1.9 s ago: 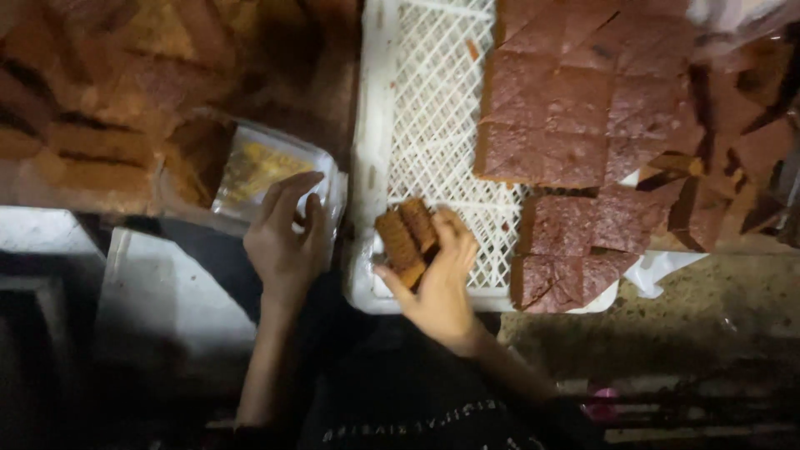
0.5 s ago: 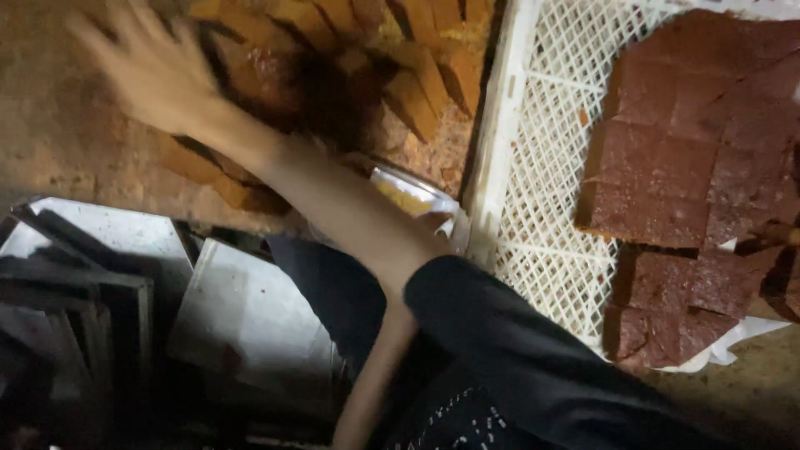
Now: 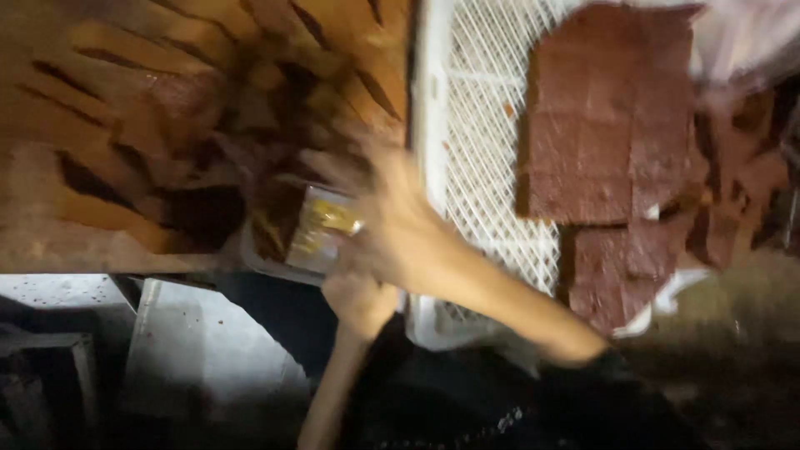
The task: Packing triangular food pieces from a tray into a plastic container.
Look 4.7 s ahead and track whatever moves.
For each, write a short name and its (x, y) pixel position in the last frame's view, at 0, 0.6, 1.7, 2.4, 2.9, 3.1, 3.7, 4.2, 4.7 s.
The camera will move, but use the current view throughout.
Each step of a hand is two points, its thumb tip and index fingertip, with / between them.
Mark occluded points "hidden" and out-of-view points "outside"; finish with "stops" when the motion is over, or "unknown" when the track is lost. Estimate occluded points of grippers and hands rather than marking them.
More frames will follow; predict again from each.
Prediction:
triangular brown cake slice: (585, 304) (588, 308) (470, 279) hidden hidden hidden hidden hidden hidden
triangular brown cake slice: (609, 312) (609, 312) (609, 312) (609, 312) (527, 245) (534, 245) (500, 242) (500, 223) (409, 258)
left hand: (387, 261)/(375, 251) (385, 240)/(392, 227) (429, 270)/(447, 242) (401, 243)/(389, 258) (408, 234)/(376, 270) (407, 250)/(388, 246) (403, 244)/(376, 265) (377, 246)/(386, 236) (401, 266)/(406, 231)
right hand: (321, 233)/(320, 163) (539, 321)/(583, 307) (452, 311)/(470, 283) (546, 254)/(582, 203) (525, 269)/(536, 244) (522, 266)/(551, 257) (510, 259)/(531, 248) (511, 242)/(530, 227) (438, 287)/(433, 280)

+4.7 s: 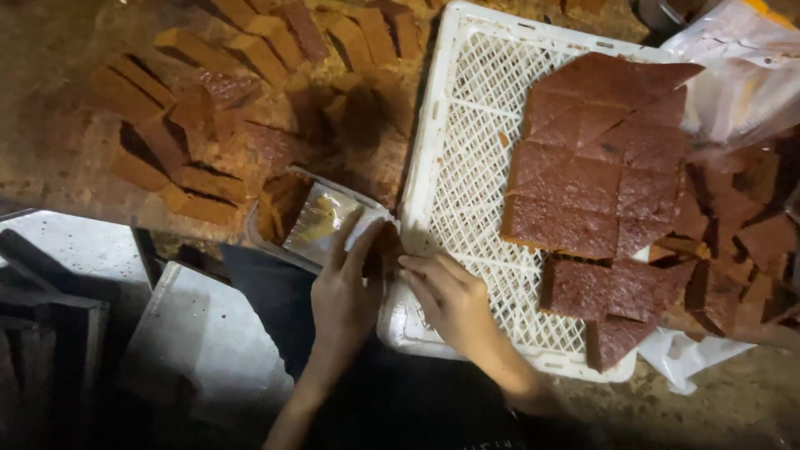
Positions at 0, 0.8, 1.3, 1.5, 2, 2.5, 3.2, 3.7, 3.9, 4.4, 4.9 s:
triangular brown cake slice: (385, 247) (365, 227) (374, 221) (369, 220) (391, 284) hidden hidden hidden hidden hidden hidden
triangular brown cake slice: (522, 222) (522, 222) (522, 222) (522, 222) (522, 222) (524, 222) (488, 244) (463, 255) (487, 236) (486, 241) (477, 240)
triangular brown cake slice: (546, 210) (546, 210) (546, 210) (546, 210) (546, 210) (542, 224) (534, 253) (501, 224) stops
clear plastic wrapper: hidden (354, 239) (358, 221) (357, 217) (417, 311) hidden hidden hidden hidden hidden hidden
left hand: (377, 254)/(381, 217) (348, 233)/(343, 223) (355, 206)/(347, 195) (362, 194)/(355, 186) (442, 364)/(451, 352) (382, 250)/(370, 259) (355, 251)/(351, 237) (368, 245)/(367, 231) (377, 227)/(360, 233) (374, 245)/(359, 231) (369, 233)/(360, 243)
right hand: (405, 276)/(400, 267) (371, 241)/(366, 214) (383, 249)/(380, 213) (382, 239)/(372, 229) (430, 304)/(402, 288) (467, 239)/(493, 212) (481, 256)/(509, 261) (475, 273)/(498, 255) (476, 260)/(503, 253) (490, 253)/(511, 244) (478, 262)/(503, 247)

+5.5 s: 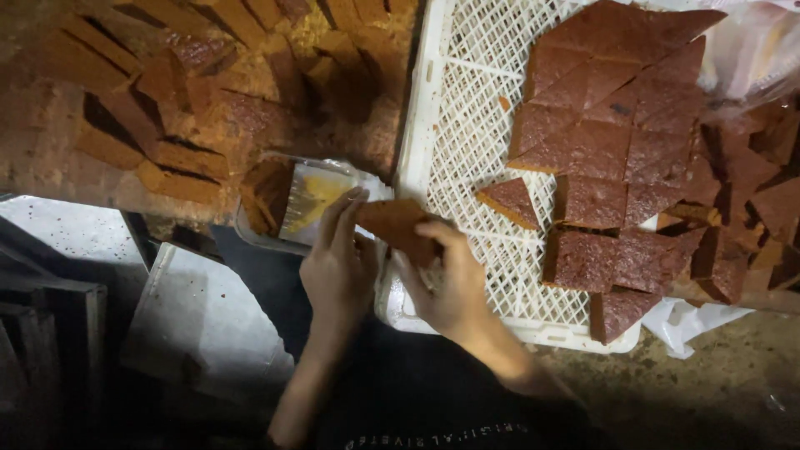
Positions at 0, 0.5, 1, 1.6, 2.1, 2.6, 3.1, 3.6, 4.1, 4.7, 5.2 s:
triangular brown cake slice: (398, 226) (407, 202) hidden hidden hidden hidden hidden hidden hidden hidden hidden
triangular brown cake slice: (510, 200) (510, 200) (510, 200) (509, 195) (520, 202) (366, 232) outside hidden hidden hidden hidden
triangular brown cake slice: (531, 146) (531, 146) (531, 146) (531, 146) (531, 146) (531, 146) (533, 143) (534, 140) (474, 212) (383, 230) hidden
triangular brown cake slice: (558, 139) (558, 139) (558, 139) (558, 139) (558, 139) (558, 139) (535, 163) (513, 186) (490, 210) (486, 223) (486, 223)
clear plastic wrapper: (350, 200) (402, 208) hidden hidden hidden hidden hidden hidden hidden hidden hidden
clear plastic wrapper: hidden hidden hidden hidden (337, 207) (324, 203) (427, 17) hidden hidden hidden hidden
clear plastic wrapper: hidden hidden hidden hidden hidden hidden hidden hidden (327, 212) (350, 208) hidden
left hand: (348, 231)/(360, 192) (431, 270)/(439, 256) (384, 216)/(373, 227) (384, 221)/(359, 215) (362, 226)/(349, 218) (361, 224)/(361, 181) (380, 257)/(389, 246) (382, 213)/(360, 217) (367, 223)/(358, 222) (372, 238)/(382, 208) (379, 225)/(375, 205)
right hand: (406, 264)/(429, 232) (439, 240)/(439, 221) (496, 183)/(522, 132) (506, 210)/(524, 193) (509, 212)/(535, 199) (390, 256)/(383, 236) (518, 175)/(489, 147) (495, 170)/(531, 148) (471, 223)/(495, 231) (406, 260)/(399, 240) (568, 166)/(616, 146)

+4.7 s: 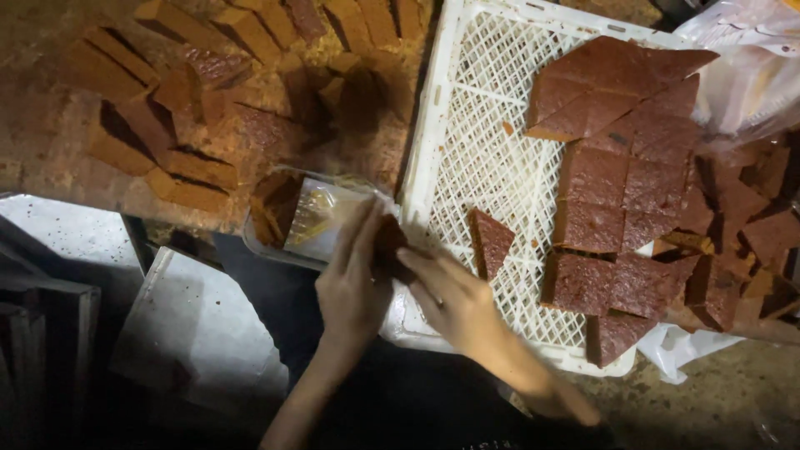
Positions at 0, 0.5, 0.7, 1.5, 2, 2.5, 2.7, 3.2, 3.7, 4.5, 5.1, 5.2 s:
triangular brown cake slice: (490, 240) (490, 240) (490, 240) (510, 237) (379, 248) (413, 236) (430, 271) hidden hidden hidden hidden hidden
triangular brown cake slice: (548, 100) (548, 100) (548, 100) (548, 100) (548, 100) (548, 100) (548, 100) (544, 107) (488, 191) (428, 290) hidden hidden
triangular brown cake slice: (565, 121) (565, 121) (565, 121) (565, 121) (565, 121) (565, 121) (565, 121) (565, 121) (565, 121) (565, 121) (423, 226) (446, 217)
clear plastic wrapper: hidden hidden hidden (337, 222) (345, 218) (416, 239) (425, 286) hidden hidden hidden hidden hidden
clear plastic wrapper: hidden hidden hidden hidden hidden hidden hidden hidden (338, 220) (428, 299) hidden hidden
left hand: (376, 252)/(388, 224) (384, 240)/(380, 220) (392, 230)/(370, 249) (362, 246)/(356, 233) (371, 240)/(371, 203) (440, 305)/(453, 283) (452, 337)/(458, 305) (393, 230)/(360, 255) (363, 236)/(360, 239) (437, 325)/(448, 304) (391, 232)/(373, 226) (395, 230)/(377, 242)
right hand: (409, 275)/(404, 256) (572, 193)/(621, 180) (474, 222)/(504, 175) (505, 242)/(524, 226) (387, 276)/(387, 264) (460, 274)/(463, 262) (472, 257)/(455, 229) (508, 130)/(535, 117) (476, 201)/(501, 205) (459, 269)/(434, 226) (401, 235)/(427, 207) (423, 225)/(456, 201)

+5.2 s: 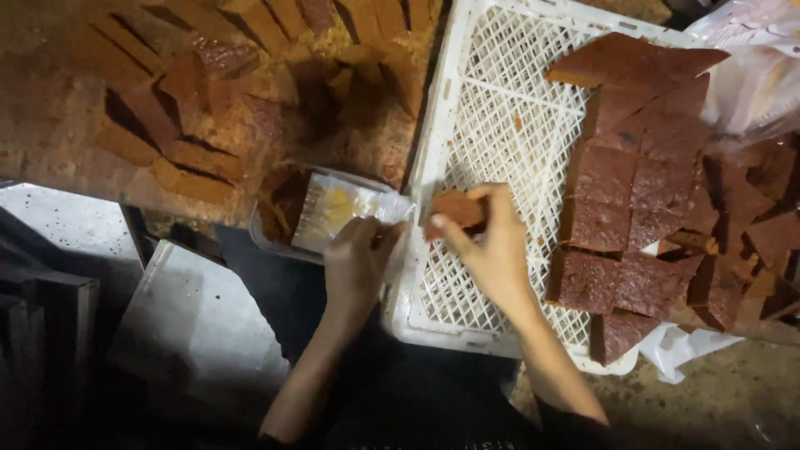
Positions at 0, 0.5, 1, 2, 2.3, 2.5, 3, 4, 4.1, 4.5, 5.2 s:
triangular brown cake slice: (455, 212) (486, 212) (425, 208) hidden hidden hidden hidden hidden hidden hidden hidden
triangular brown cake slice: hidden hidden hidden (509, 262) (512, 258) (512, 258) (467, 250) (435, 222) (428, 249) hidden hidden
triangular brown cake slice: hidden hidden hidden (496, 220) (488, 210) (488, 210) (488, 210) (488, 210) (488, 210) (481, 228) (405, 253)
notched brown cake slice: (615, 110) (615, 110) (615, 110) (513, 148) (492, 138) stops
brown cake piece: (606, 171) (606, 171) (606, 171) (521, 185) (510, 179) stops
clear plastic tub of wrappers: (325, 212) (325, 212) (325, 212) (325, 212) (325, 212) (330, 228) (331, 213) stops
clear plastic wrapper: hidden (343, 212) (433, 225) hidden hidden hidden hidden hidden hidden hidden hidden
clear plastic wrapper: hidden hidden hidden hidden hidden hidden (355, 220) (436, 233) (433, 269) hidden hidden
left hand: (404, 224)/(386, 236) (366, 238)/(362, 229) (435, 283)/(451, 247) (477, 319)/(502, 298) (428, 331)/(412, 316) (334, 242)/(324, 260) (388, 247)/(370, 256) (454, 311)/(466, 283) (473, 343)/(488, 319) (403, 232)/(372, 254) (391, 230)/(395, 202)
right hand: (433, 220)/(467, 196) (481, 230)/(505, 207) (458, 230)/(458, 210) (530, 161)/(545, 155) (586, 212)/(641, 176) (597, 269)/(649, 256) (453, 287)/(440, 258) (461, 271)/(466, 246) (495, 275)/(470, 238) (479, 246)/(506, 192) (414, 279)/(412, 265)

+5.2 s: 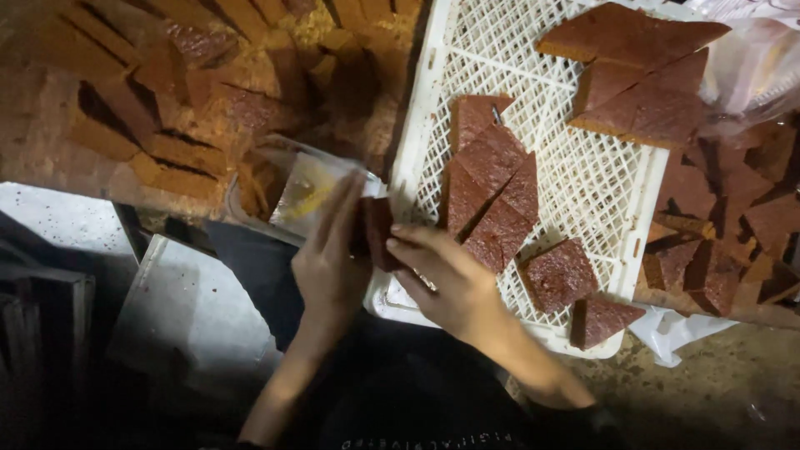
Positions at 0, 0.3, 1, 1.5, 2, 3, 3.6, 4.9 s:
triangular brown cake slice: (380, 233) (417, 223) (423, 247) hidden hidden hidden hidden hidden
triangular brown cake slice: (464, 200) (464, 200) (464, 200) (466, 193) (490, 220) (374, 239) (497, 147) hidden
triangular brown cake slice: (496, 235) (496, 235) (496, 235) (496, 235) (496, 235) (496, 235) (496, 235) (387, 206)
clear plastic wrapper: (322, 190) (326, 194) (436, 258) hidden hidden hidden hidden hidden
clear plastic wrapper: hidden hidden hidden hidden (326, 195) (326, 194) (494, 151) hidden
clear plastic wrapper: hidden hidden hidden hidden hidden hidden (328, 201) (378, 194)
left hand: (368, 211)/(369, 181) (344, 201)/(354, 169) (440, 305)/(459, 274) (373, 205)/(346, 231) (358, 202)/(347, 205) (349, 220)/(358, 186) (410, 276)/(417, 265) (416, 267)/(414, 242)
right hand: (391, 260)/(387, 246) (447, 268)/(439, 261) (486, 252)/(450, 203) (433, 230)/(458, 214) (490, 226)/(528, 169) (398, 275)/(410, 248) (523, 208)/(503, 154) (414, 247)/(421, 221)

